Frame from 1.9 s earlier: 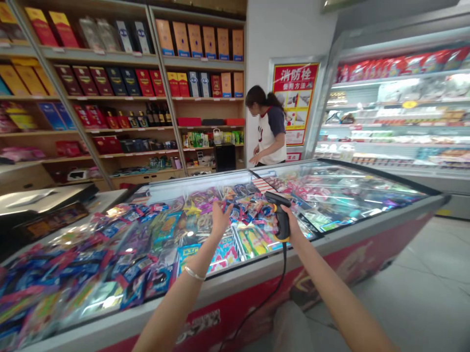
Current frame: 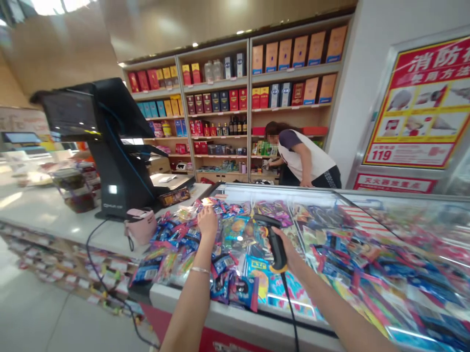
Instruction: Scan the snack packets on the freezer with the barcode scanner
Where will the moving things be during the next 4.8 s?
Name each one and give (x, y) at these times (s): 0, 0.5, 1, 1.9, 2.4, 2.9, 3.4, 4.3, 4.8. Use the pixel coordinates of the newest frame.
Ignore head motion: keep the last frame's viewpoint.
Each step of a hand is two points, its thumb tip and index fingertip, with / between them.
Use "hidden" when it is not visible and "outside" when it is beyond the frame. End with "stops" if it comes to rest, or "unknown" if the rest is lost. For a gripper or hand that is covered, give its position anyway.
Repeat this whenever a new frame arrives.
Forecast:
black and yellow barcode scanner: (275, 241) (269, 256) (274, 249) (273, 250) (273, 250) (296, 237) (461, 296) (462, 299) hidden
blue and pink snack packet: hidden (222, 216) (234, 218) (236, 220) (236, 220) (238, 211) (337, 244) (332, 243) hidden
left hand: (213, 212)/(211, 206) (227, 223)/(222, 218) (235, 222)/(233, 213) (236, 224)/(238, 212) (236, 224)/(238, 213) (237, 215)/(238, 204) (353, 288)/(344, 251) (350, 265)/(346, 249) (240, 222)/(240, 210)
right hand: (272, 227)/(267, 237) (263, 242)/(258, 252) (270, 234)/(263, 240) (268, 236)/(263, 242) (268, 237)/(264, 241) (292, 222)/(287, 232) (454, 276)/(429, 274) (460, 284)/(435, 274) unknown

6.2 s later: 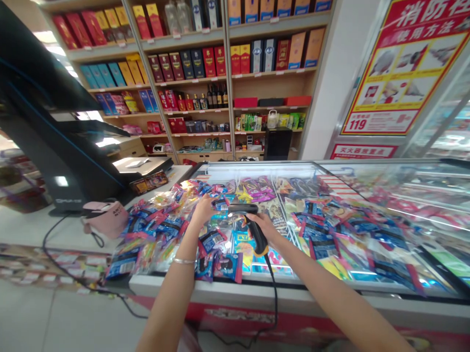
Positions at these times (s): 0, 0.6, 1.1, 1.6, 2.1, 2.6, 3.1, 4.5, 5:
black and yellow barcode scanner: (253, 226) (253, 226) (272, 212) (394, 238) (394, 234) (397, 232) (309, 212) (249, 229) (250, 229)
blue and pink snack packet: (220, 204) (220, 205) (227, 200) (312, 217) (325, 211) (319, 208) hidden hidden hidden
clear packet with yellow snack: hidden hidden hidden hidden hidden hidden hidden (196, 203) (204, 196)
left hand: (217, 211)/(218, 199) (216, 211)/(217, 200) (229, 205)/(227, 196) (321, 227)/(308, 208) (337, 226)/(328, 210) (340, 228)/(327, 210) (221, 193)/(214, 181) (203, 209)/(193, 202) (212, 193)/(211, 189)
right hand: (247, 214)/(244, 223) (247, 215)/(245, 222) (269, 198)/(266, 206) (393, 224)/(374, 223) (398, 222)/(375, 220) (400, 222)/(378, 220) (307, 200)/(298, 206) (244, 217)/(238, 222) (244, 216)/(240, 224)

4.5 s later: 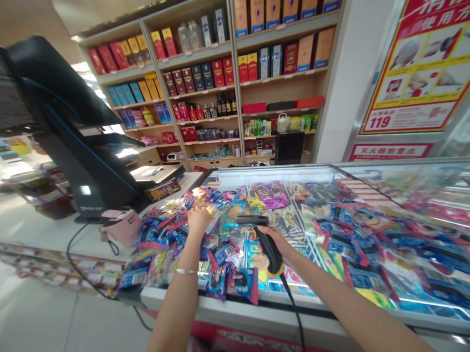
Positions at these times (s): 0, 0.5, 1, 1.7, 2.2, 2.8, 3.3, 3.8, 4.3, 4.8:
black and yellow barcode scanner: (264, 241) (265, 241) (265, 241) (265, 241) (315, 222) outside outside outside (338, 221) (267, 240)
clear packet with yellow snack: (208, 210) (216, 203) (223, 204) (225, 204) (250, 200) (345, 222) (351, 222) (341, 230) (331, 239) (320, 248)
left hand: (215, 217)/(205, 209) (223, 201)/(222, 196) (228, 201)/(225, 195) (229, 200)/(224, 193) (256, 202)/(250, 190) (355, 226)/(344, 211) (356, 228)/(351, 215) (347, 226)/(343, 212) (233, 197)/(233, 192) (207, 209)/(207, 205)
right hand: (258, 227)/(252, 232) (258, 226)/(254, 234) (255, 229)/(254, 238) (255, 230)/(253, 237) (311, 206)/(305, 216) outside/(452, 242) outside/(456, 242) outside/(440, 239) (336, 207)/(324, 215) (261, 224)/(259, 237)

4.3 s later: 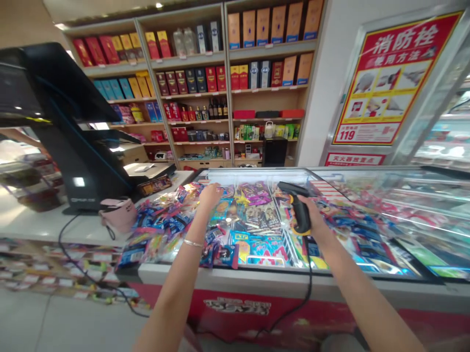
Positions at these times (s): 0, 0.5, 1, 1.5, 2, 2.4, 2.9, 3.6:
black and yellow barcode scanner: (299, 206) (247, 223) (249, 228) (252, 224) (252, 224) (253, 219) (327, 218) (361, 230)
clear packet with yellow snack: (293, 219) (285, 225) (285, 225) (285, 225) (285, 225) (285, 225) hidden hidden
clear packet with yellow snack: hidden (193, 194) (206, 197) (218, 194) (219, 192) (221, 191) (279, 212) (300, 217)
left hand: (222, 190)/(221, 186) (198, 202)/(198, 199) (212, 203)/(210, 198) (224, 196)/(219, 185) (225, 195)/(219, 185) (225, 198)/(220, 187) (279, 218)/(276, 206) (306, 223)/(304, 214)
right hand: (297, 196)/(290, 202) (243, 211)/(241, 221) (244, 215)/(242, 223) (245, 214)/(243, 222) (244, 215)/(244, 222) (247, 210)/(246, 216) (327, 207)/(315, 209) (363, 220)/(350, 220)

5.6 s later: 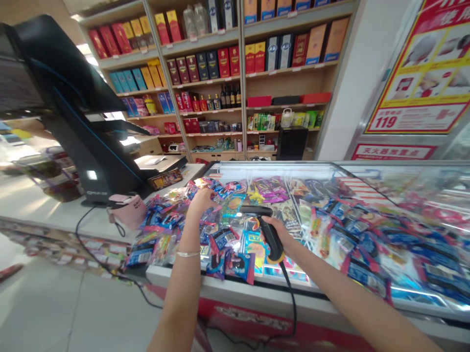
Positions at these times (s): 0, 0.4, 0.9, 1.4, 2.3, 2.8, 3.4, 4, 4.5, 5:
black and yellow barcode scanner: (267, 231) (273, 225) (272, 226) (273, 227) (304, 216) (439, 263) (444, 274) (446, 271) (285, 219) (263, 234)
blue and pink snack packet: hidden (236, 199) (241, 201) (239, 202) (252, 195) (324, 212) (321, 220) hidden hidden hidden
right hand: (262, 216)/(257, 225) (268, 210)/(264, 217) (266, 212)/(262, 219) (266, 213)/(261, 217) (302, 200)/(296, 208) (439, 245)/(414, 241) (445, 256)/(415, 249) (445, 251)/(416, 244) (282, 206)/(277, 215) (257, 220)/(251, 231)

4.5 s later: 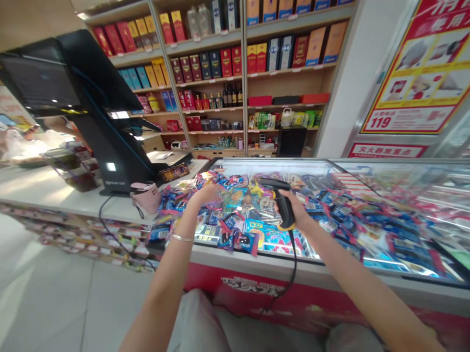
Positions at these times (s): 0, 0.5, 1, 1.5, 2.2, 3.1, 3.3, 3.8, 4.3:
black and yellow barcode scanner: (282, 201) (263, 215) (267, 210) stops
blue and pink snack packet: hidden (226, 199) (236, 191) stops
left hand: (221, 201)/(224, 194) (224, 210)/(224, 198) (236, 186)/(236, 184) (238, 195)/(238, 185) (235, 194)/(235, 188) (238, 195)/(239, 187) stops
right hand: (279, 191)/(275, 198) (259, 203)/(253, 213) (262, 200)/(258, 206) (262, 199)/(258, 206) (262, 199)/(259, 206) (257, 204)/(255, 207) stops

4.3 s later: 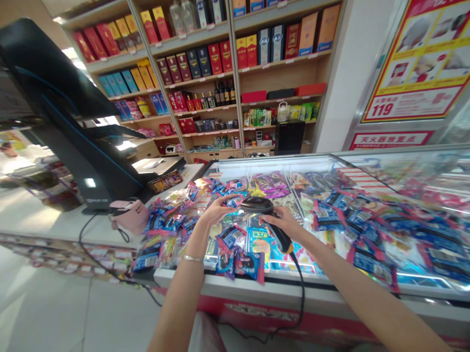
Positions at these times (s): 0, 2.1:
left hand: (236, 210)/(239, 195) (296, 195)/(284, 174)

